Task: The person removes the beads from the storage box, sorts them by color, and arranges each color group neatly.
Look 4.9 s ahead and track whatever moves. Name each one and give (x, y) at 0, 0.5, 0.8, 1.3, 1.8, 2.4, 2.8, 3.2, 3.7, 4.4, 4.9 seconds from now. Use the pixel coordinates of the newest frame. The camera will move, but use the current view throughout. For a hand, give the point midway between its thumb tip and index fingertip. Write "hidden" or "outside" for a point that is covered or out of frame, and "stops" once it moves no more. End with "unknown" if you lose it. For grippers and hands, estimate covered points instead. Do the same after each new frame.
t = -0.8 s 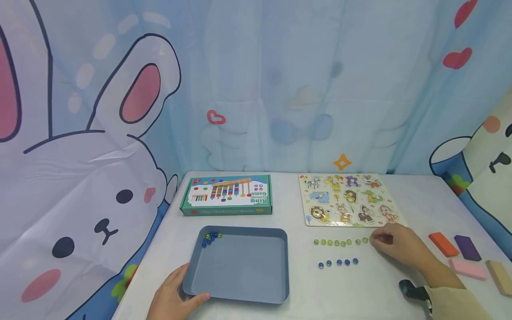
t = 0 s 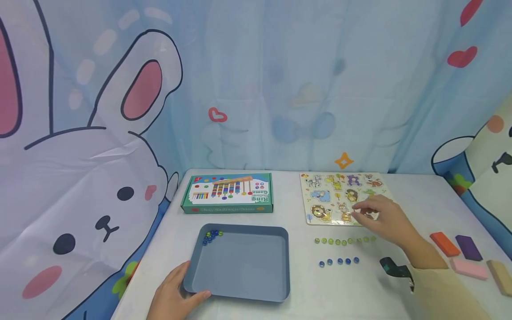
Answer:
blue glass bead: hidden hidden hidden hidden hidden hidden hidden hidden (209, 235) (240, 222) (291, 221)
right hand: (358, 213) (282, 213) (255, 220) (229, 233) (220, 236) (219, 236) (218, 238) (215, 242) (216, 236) (247, 224) (299, 223)

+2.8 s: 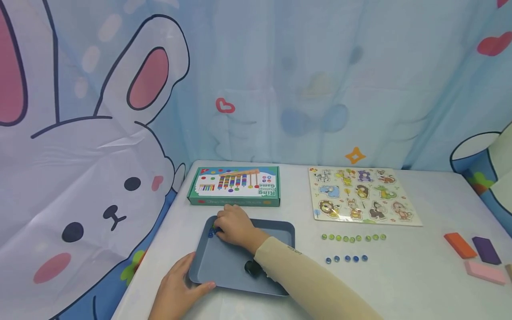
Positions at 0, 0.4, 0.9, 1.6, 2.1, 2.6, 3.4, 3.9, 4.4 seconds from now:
blue glass bead: hidden hidden (214, 228) (245, 217) (297, 217) (356, 233) (375, 256) stops
right hand: (223, 231) (220, 235) (222, 229) (253, 219) (305, 220) (362, 236) (383, 259) (381, 260) (372, 243)

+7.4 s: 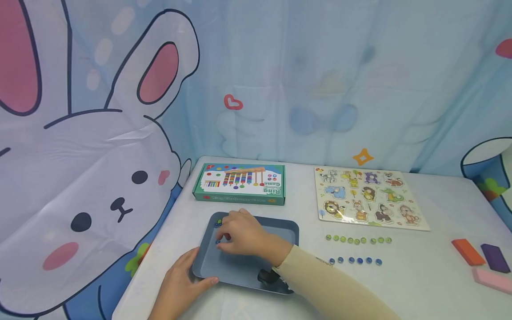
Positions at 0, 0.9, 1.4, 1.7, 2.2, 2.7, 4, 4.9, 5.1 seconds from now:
blue glass bead: (218, 243) (271, 222) (328, 225) (365, 237) (385, 254) (388, 260) stops
right hand: (226, 244) (279, 225) (335, 227) (370, 240) (392, 257) (395, 264) (357, 227) (254, 226) (248, 226)

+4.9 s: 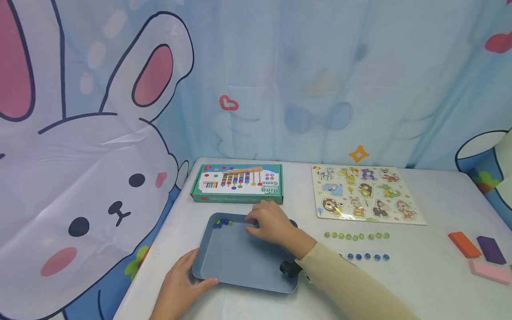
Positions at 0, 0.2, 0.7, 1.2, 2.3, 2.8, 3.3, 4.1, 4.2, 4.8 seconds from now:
green glass bead: (230, 223) (230, 223) (231, 222) (231, 223) (240, 219) (285, 206) (337, 205) (391, 225) (394, 227) (395, 234)
right hand: (253, 226) (246, 226) (237, 224) (238, 225) (248, 220) (292, 207) (344, 207) (399, 226) (403, 230) (405, 237)

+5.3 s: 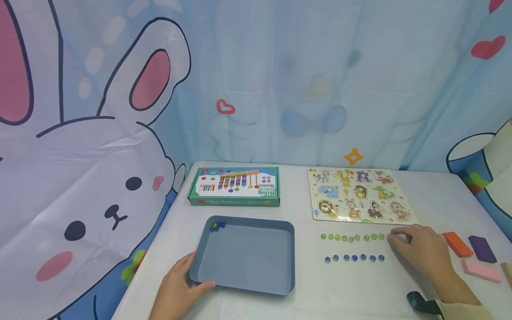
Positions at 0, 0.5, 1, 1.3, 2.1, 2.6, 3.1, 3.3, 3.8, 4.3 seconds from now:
blue glass bead: hidden hidden hidden hidden hidden hidden hidden hidden (217, 229) (227, 220)
right hand: (399, 237) (387, 221) (329, 210) (291, 210) (233, 224) (226, 230) (223, 230) (223, 231) (223, 231) (234, 222)

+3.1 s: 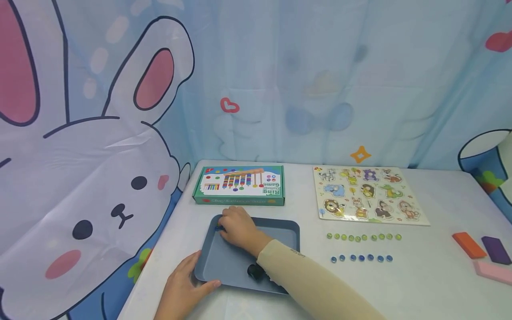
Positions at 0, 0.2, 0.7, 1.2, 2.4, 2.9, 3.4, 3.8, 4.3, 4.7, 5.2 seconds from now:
blue glass bead: hidden hidden (222, 228) (231, 219) (313, 220) (356, 229) (393, 241) (401, 250) (398, 258) stops
right hand: (227, 230) (228, 230) (228, 230) (238, 221) (321, 223) (364, 231) (401, 243) (410, 254) (408, 262) (407, 262) (414, 251)

